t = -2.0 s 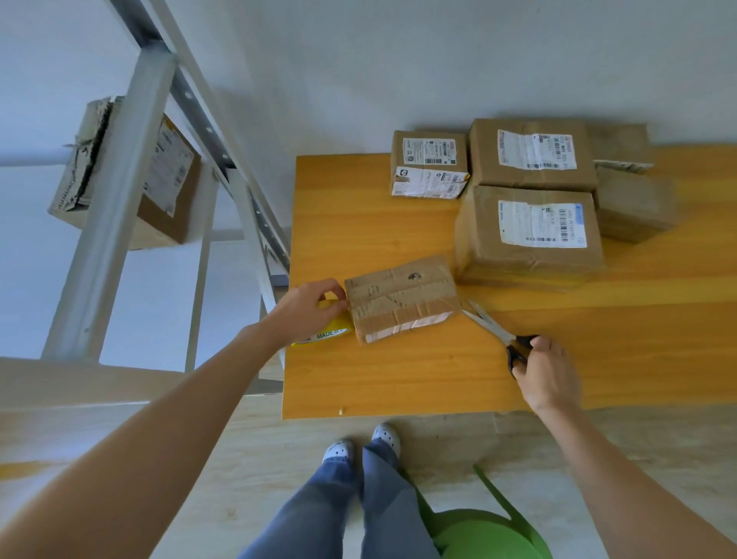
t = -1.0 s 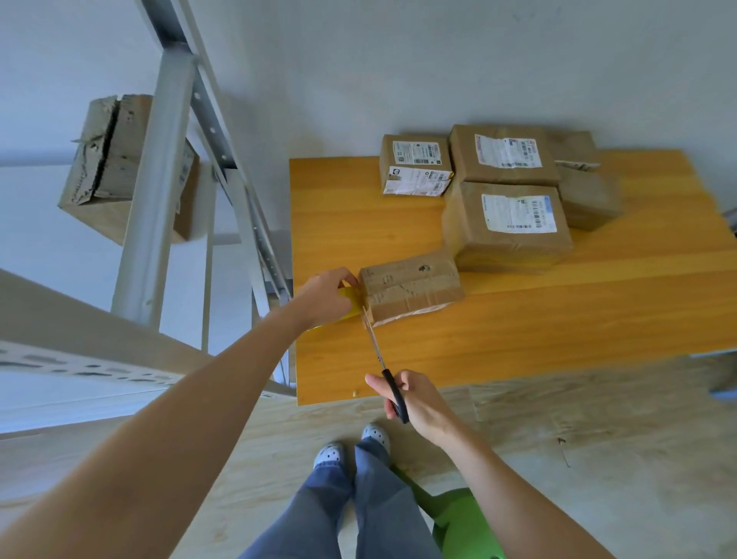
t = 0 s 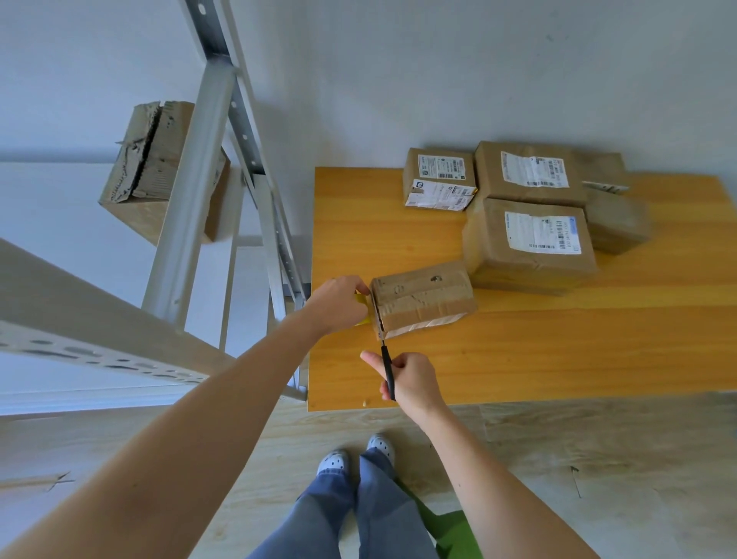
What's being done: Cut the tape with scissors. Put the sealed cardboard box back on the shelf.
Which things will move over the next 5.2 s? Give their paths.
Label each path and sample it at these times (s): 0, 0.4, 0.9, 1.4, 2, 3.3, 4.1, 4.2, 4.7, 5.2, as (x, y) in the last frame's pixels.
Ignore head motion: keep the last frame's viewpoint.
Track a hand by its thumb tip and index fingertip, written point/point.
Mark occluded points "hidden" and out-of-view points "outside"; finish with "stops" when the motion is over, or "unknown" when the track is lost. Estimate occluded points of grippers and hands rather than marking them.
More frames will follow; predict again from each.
black-handled scissors: (385, 349) (394, 343) (400, 367) (419, 375) (419, 377) (415, 367) stops
yellow tape roll: (358, 308) (344, 313) (332, 309) (332, 300) (340, 311) stops
small oblong cardboard box with label: (424, 300) (424, 300) (424, 300) (424, 300) (424, 300) (424, 300) (424, 300) (424, 300) (424, 300) (455, 293)
left hand: (352, 307)/(369, 292) (345, 322)/(353, 306) (348, 311)/(344, 307) (355, 311)/(358, 307) (365, 332)/(372, 316) (425, 313)/(411, 280) (427, 310)/(421, 280) (432, 310)/(427, 279) (438, 306)/(423, 273) (462, 302)/(418, 252)
right hand: (363, 350)/(384, 384) (373, 341)/(396, 375) (384, 379)/(420, 388) (426, 382)/(439, 365) (435, 379)/(439, 359) (422, 326)/(433, 279) (444, 315)/(463, 271) (450, 314)/(467, 271) (449, 324)/(451, 280) (468, 323)/(495, 266)

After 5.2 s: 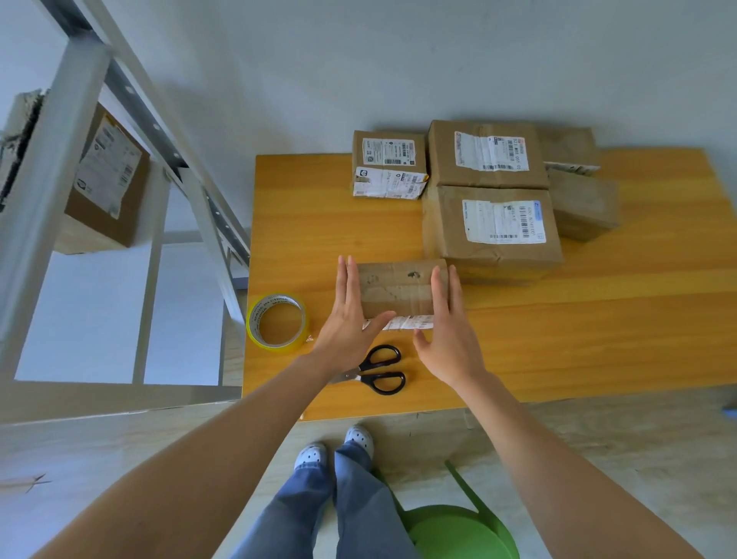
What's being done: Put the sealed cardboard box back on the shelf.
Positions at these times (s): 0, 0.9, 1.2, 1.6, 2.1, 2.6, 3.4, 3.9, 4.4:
yellow tape roll: (278, 322) (278, 317) (278, 309) (280, 280) (303, 300) (312, 297) (308, 301) (313, 299) (314, 300)
left hand: (397, 307)/(350, 252) (292, 336)/(288, 325) (293, 323)/(289, 331) (301, 291)/(286, 313) (308, 297)/(284, 309) (311, 285)/(296, 301) (331, 286)/(312, 281) (333, 284)/(314, 273) (335, 292)/(324, 285)
right hand: (412, 327)/(437, 264) (397, 348)/(394, 297) (355, 329)/(349, 289) (316, 278)/(320, 249) (335, 267)/(337, 256) (335, 264)/(333, 265) (379, 286)/(375, 289) (370, 285)/(384, 293) (323, 326)/(343, 261)

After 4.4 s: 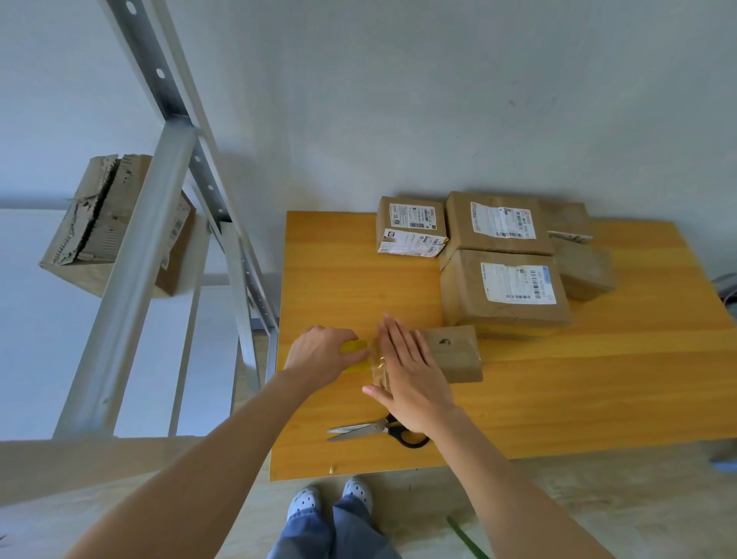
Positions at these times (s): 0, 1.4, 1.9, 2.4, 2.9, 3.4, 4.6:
yellow tape roll: (351, 353) (400, 305) (401, 300) (405, 306) (351, 309) (353, 320) (353, 308)
small oblong cardboard box with label: (431, 355) (413, 352) (400, 349) (417, 354) (421, 351) (419, 350) (408, 349)
left hand: (372, 346)/(357, 338) (375, 307)/(386, 269) (385, 292)/(387, 274) (382, 300)/(390, 282) (324, 304)/(339, 277) (328, 319)/(336, 293) (328, 304)/(340, 264)
right hand: (361, 379)/(383, 318) (397, 355)/(437, 280) (392, 358)/(427, 294) (413, 369)/(443, 308) (419, 373)/(449, 307) (417, 373)/(447, 303) (368, 357)/(395, 287)

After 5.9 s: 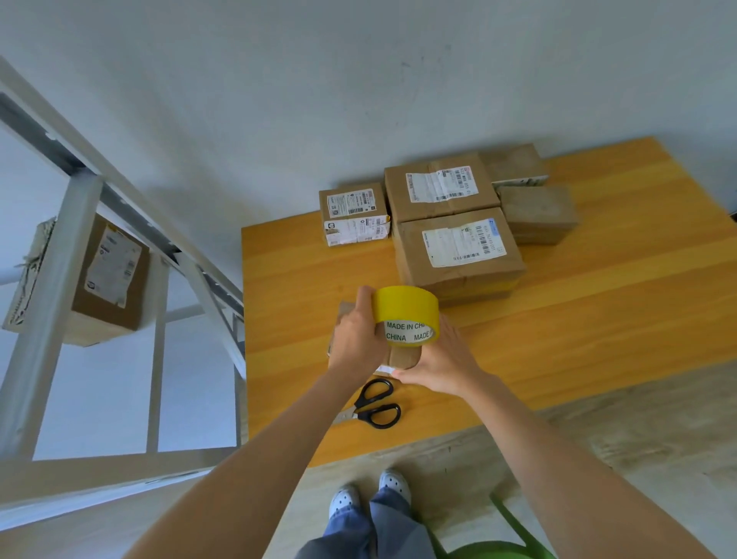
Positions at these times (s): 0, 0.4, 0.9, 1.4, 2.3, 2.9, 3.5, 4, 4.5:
yellow tape roll: (405, 316) (330, 308) (306, 321) (310, 325) (313, 333) (309, 316) (339, 300) (351, 300) (293, 309)
small oblong cardboard box with label: (386, 352) (377, 341) (377, 339) (377, 339) (382, 340) (343, 333) (350, 350) (366, 341) (373, 332)
left hand: (370, 319)/(375, 303) (309, 308)/(310, 275) (282, 340)/(292, 298) (284, 332)/(298, 297) (286, 336)/(308, 288) (289, 317)/(285, 270) (325, 298)/(317, 277) (319, 297)/(328, 274) (265, 303)/(273, 276)
right hand: (387, 372)/(402, 313) (392, 373)/(409, 311) (392, 375)/(411, 312) (394, 376)/(412, 313) (328, 367)/(327, 291) (329, 354)/(336, 278) (338, 352)/(358, 290) (367, 355)/(388, 294) (376, 356)/(397, 292)

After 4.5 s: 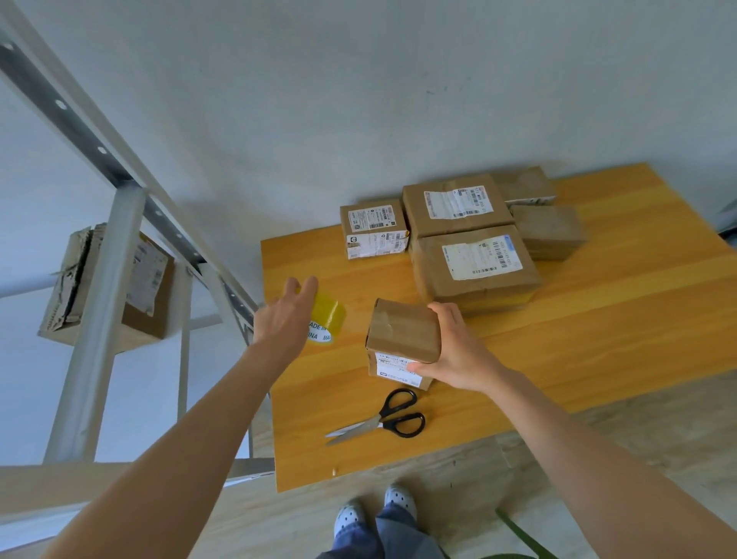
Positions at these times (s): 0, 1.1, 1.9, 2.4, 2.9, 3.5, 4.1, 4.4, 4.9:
black-handled scissors: (380, 421) (380, 421) (378, 417) (401, 433) (381, 405) (376, 388) (376, 388) (376, 389) (383, 389)
yellow tape roll: (324, 318) (331, 352) (332, 356) (333, 355) (322, 370) (320, 368) (330, 356) (329, 351) (320, 368)
left hand: (297, 312)/(306, 286) (340, 366)/(329, 333) (349, 367)/(350, 324) (342, 369)/(348, 331) (347, 368)/(347, 332) (352, 360)/(345, 336) (346, 364)/(345, 337) (334, 360)/(344, 336) (336, 355)/(321, 351)
right hand: (406, 364)/(424, 303) (414, 374)/(421, 305) (406, 415)/(386, 394) (401, 461)/(420, 435) (362, 412)/(373, 419) (363, 395)/(382, 413) (362, 393)/(391, 413) (361, 396)/(387, 415) (366, 393)/(404, 411)

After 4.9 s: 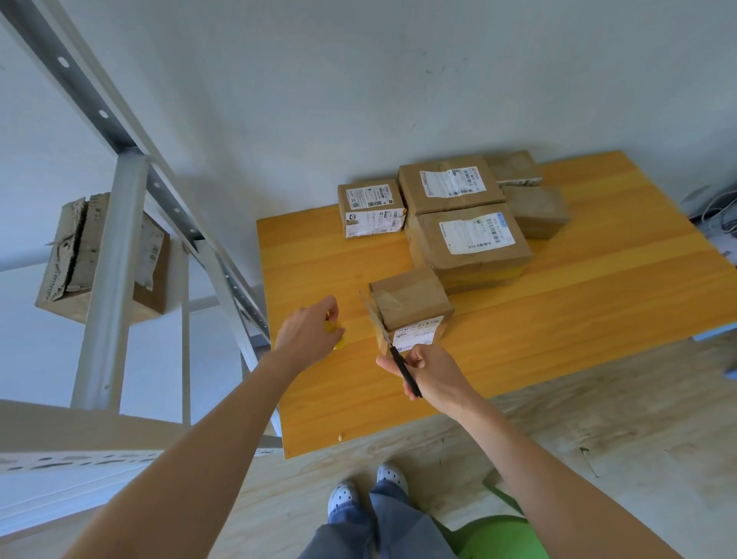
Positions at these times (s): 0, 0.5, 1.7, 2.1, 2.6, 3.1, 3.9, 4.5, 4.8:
black-handled scissors: (393, 350) (393, 363) (392, 380) stops
yellow tape roll: (329, 334) (315, 347) (308, 365) stops
small oblong cardboard box with label: (410, 309) (410, 309) (411, 300) (408, 298) (408, 304) (418, 311) (397, 300) (361, 267) (363, 255)
left hand: (342, 324)/(328, 320) (345, 348)/(347, 335) (380, 302)/(371, 274) (394, 294)/(375, 263) (367, 286)/(383, 285) (380, 301)/(367, 314) (373, 279)/(358, 298) (353, 295)/(323, 271) (353, 278)/(325, 258)
right hand: (376, 356)/(412, 372) (378, 374)/(412, 386) (415, 331)/(412, 319) (412, 281)/(432, 261) (416, 277)/(418, 287) (465, 288)/(462, 275) (442, 317)/(437, 290) (377, 301)/(391, 256) (379, 280)/(403, 231)

